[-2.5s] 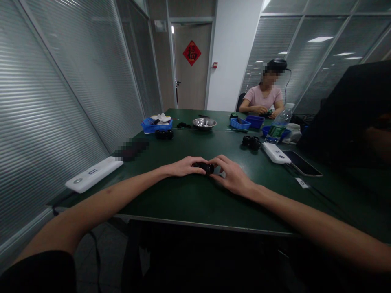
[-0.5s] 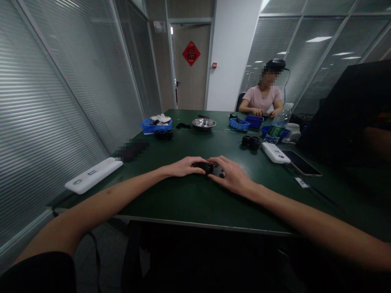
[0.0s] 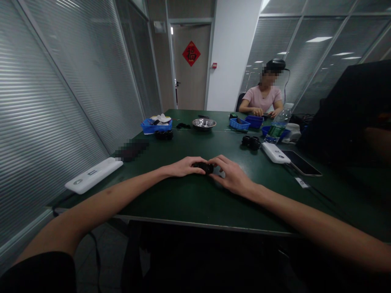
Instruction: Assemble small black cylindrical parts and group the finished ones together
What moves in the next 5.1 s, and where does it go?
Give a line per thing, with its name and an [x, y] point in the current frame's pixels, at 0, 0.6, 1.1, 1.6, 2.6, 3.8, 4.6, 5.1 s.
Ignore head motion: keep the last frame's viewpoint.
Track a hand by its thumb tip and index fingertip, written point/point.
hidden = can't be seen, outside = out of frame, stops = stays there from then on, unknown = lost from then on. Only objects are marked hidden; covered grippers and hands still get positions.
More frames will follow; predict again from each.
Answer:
left hand: [205, 173]/[210, 167] [205, 173]/[210, 166] [205, 173]/[210, 167] [206, 172]/[210, 166] [207, 173]/[211, 167] [208, 175]/[211, 166] [211, 177]/[217, 161] [211, 177]/[214, 167]

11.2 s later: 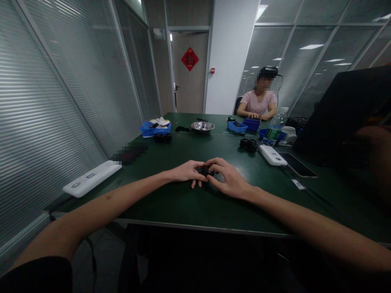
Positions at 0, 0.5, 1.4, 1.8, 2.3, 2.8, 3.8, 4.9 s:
right hand: [209, 177]/[208, 176] [209, 178]/[209, 177] [209, 175]/[208, 176] [211, 175]/[206, 175] [210, 175]/[206, 167] stops

